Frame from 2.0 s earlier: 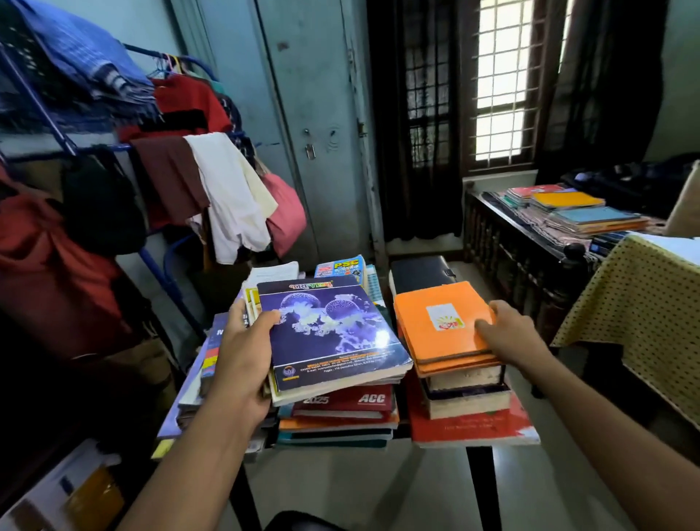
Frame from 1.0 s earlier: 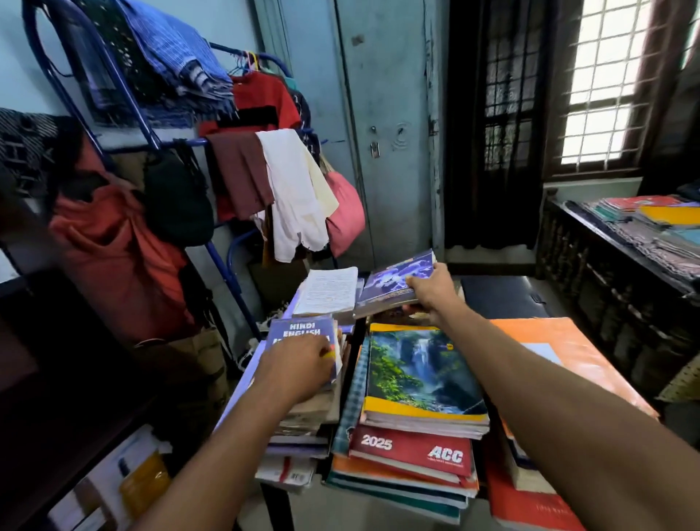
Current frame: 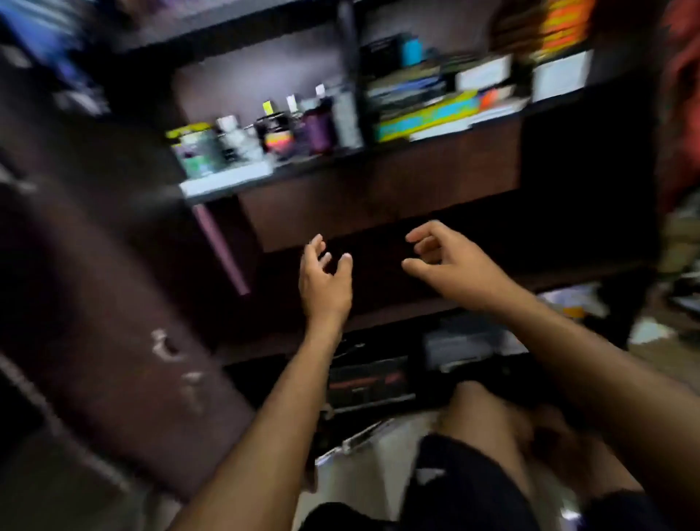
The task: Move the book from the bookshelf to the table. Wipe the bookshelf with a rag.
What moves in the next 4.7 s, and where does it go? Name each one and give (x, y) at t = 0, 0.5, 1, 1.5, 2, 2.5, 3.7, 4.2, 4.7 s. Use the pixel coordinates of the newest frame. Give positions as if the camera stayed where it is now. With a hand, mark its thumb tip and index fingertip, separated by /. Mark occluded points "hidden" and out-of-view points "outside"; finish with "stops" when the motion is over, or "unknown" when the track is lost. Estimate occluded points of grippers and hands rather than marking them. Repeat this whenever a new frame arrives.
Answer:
maroon hardcover book: (222, 247) (222, 247) (230, 239) (257, 239) (407, 254) outside hidden hidden hidden
left hand: (343, 256)/(321, 238) (264, 279)/(221, 272) (255, 264)/(238, 265) (273, 265)/(257, 258) (376, 320)/(375, 279) outside/(697, 214) unknown
right hand: (401, 268)/(406, 248) (257, 278)/(248, 249) (239, 285)/(234, 248) (237, 230)/(247, 233) (398, 268)/(409, 267) outside unknown

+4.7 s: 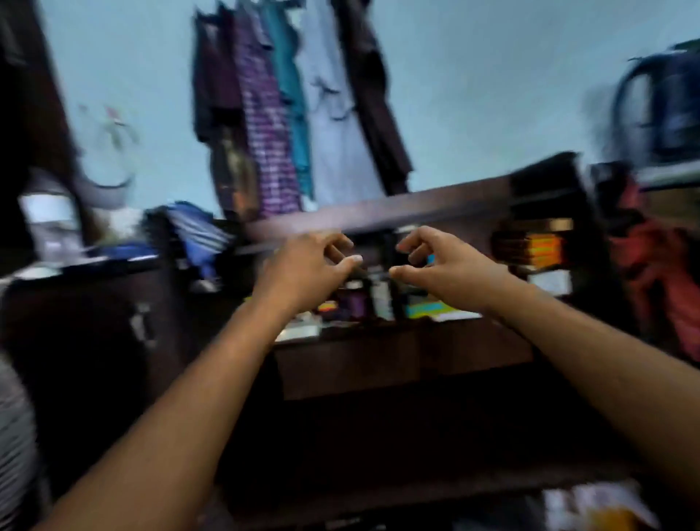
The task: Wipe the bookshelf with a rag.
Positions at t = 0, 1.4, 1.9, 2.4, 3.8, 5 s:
blue striped rag: (199, 237) (487, 368) (578, 450) (576, 429) (527, 372) (440, 406)
left hand: (362, 259)/(351, 252) (462, 342)/(470, 315) (433, 412)/(420, 390) (431, 405)/(421, 408) (401, 373)/(403, 384) (389, 373)/(389, 386)
right hand: (386, 273)/(398, 255) (489, 355)/(484, 336) (517, 430)/(547, 421) (540, 414)/(559, 414) (499, 369)/(512, 361) (417, 398)/(425, 381)

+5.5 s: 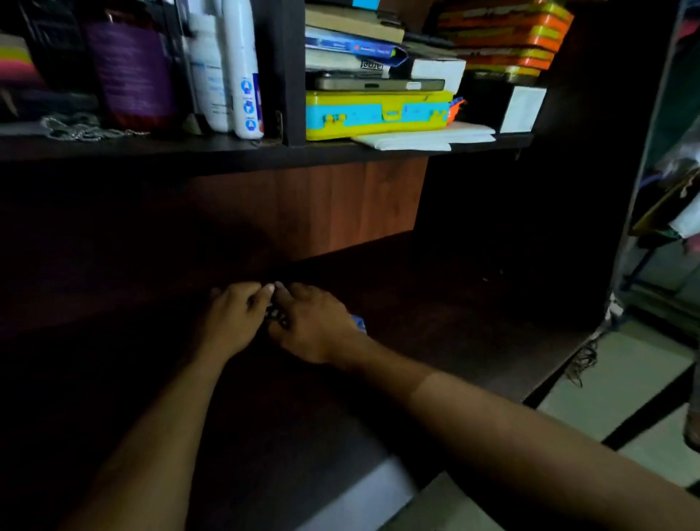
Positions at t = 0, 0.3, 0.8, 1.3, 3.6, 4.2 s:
blue striped rag: (301, 317) (456, 280) (388, 343) (427, 369) (411, 199) (347, 193)
left hand: (269, 284)/(261, 307) (276, 294)/(251, 319) (282, 311)/(268, 320) (281, 310)/(269, 315) (244, 282)/(236, 305) (234, 278)/(225, 301)
right hand: (272, 322)/(280, 284) (449, 277)/(459, 264) (362, 354)/(360, 320) (382, 367)/(391, 348) (370, 183)/(382, 170) (291, 197)/(292, 163)

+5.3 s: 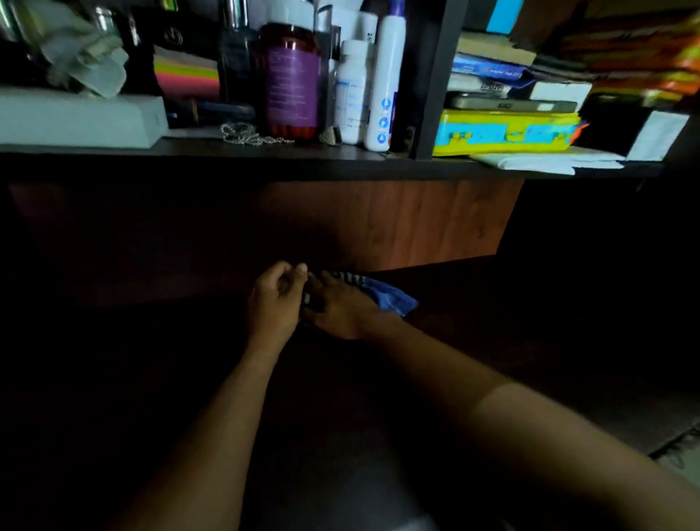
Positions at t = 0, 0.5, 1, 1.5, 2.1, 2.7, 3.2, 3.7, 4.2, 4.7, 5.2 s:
blue striped rag: (372, 292) (397, 316) (500, 413) (688, 402) (579, 456) (382, 289) (362, 374) (289, 313) (398, 321) (198, 324) (281, 296)
left hand: (301, 264)/(301, 286) (324, 281)/(315, 299) (356, 380)/(344, 348) (368, 429)/(344, 395) (361, 433)/(344, 408) (206, 414)/(178, 379) (188, 410)/(178, 377) (165, 399)/(166, 360) (179, 412)/(170, 374) (118, 399)/(130, 384) (107, 396)/(111, 370)
right hand: (298, 308)/(305, 273) (322, 328)/(337, 291) (397, 447)/(395, 379) (587, 386)/(591, 347) outside/(441, 428) (323, 304)/(333, 273) (337, 456)/(293, 385) (221, 360)/(227, 309) (339, 355)/(334, 308) (115, 388)/(124, 326) (216, 329)/(223, 285)

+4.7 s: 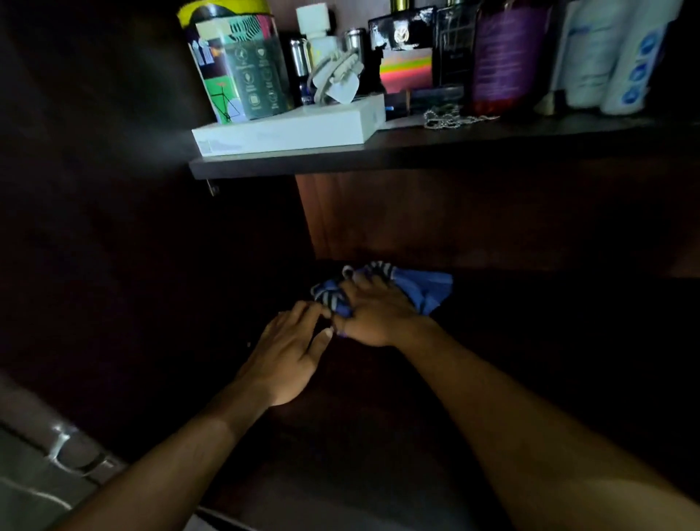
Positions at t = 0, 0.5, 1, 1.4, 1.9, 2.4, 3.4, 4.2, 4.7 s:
blue striped rag: (388, 289) (465, 280) (351, 265) (358, 339) (369, 331) (347, 264) (253, 369) (214, 254) (223, 306)
left hand: (328, 328)/(337, 321) (323, 324)/(328, 307) (320, 322)/(329, 308) (270, 427)/(283, 416) (136, 386)/(159, 359) (140, 386)/(158, 373) outside outside (230, 404)/(205, 340)
right hand: (328, 320)/(341, 278) (401, 297)/(415, 260) (300, 284)/(314, 251) (292, 375)/(301, 325) (292, 364)/(318, 329) (315, 277)/(319, 251) (202, 322)/(231, 304) (176, 240)/(235, 228) (188, 311)/(220, 298)

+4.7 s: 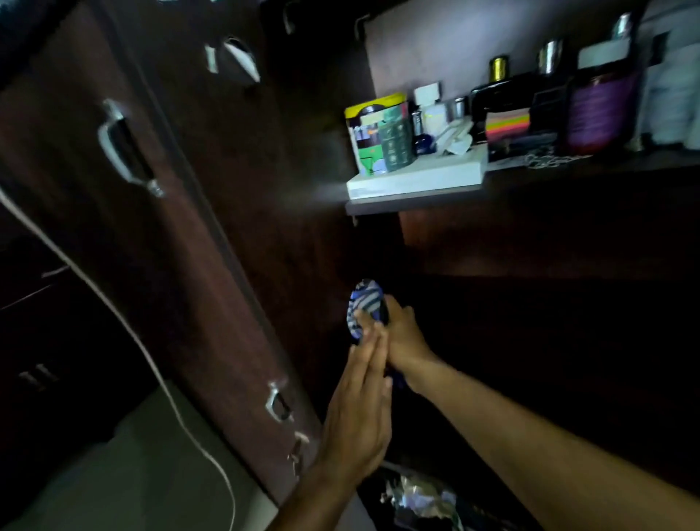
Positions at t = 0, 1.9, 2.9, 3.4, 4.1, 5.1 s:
blue striped rag: (367, 307) (653, 284) (526, 336) (470, 129) outside (502, 127)
left hand: (388, 373)/(380, 324) (436, 337)/(429, 319) outside/(691, 89) outside outside outside
right hand: (351, 308)/(360, 302) (667, 296)/(647, 270) outside outside outside (508, 192)/(483, 139)

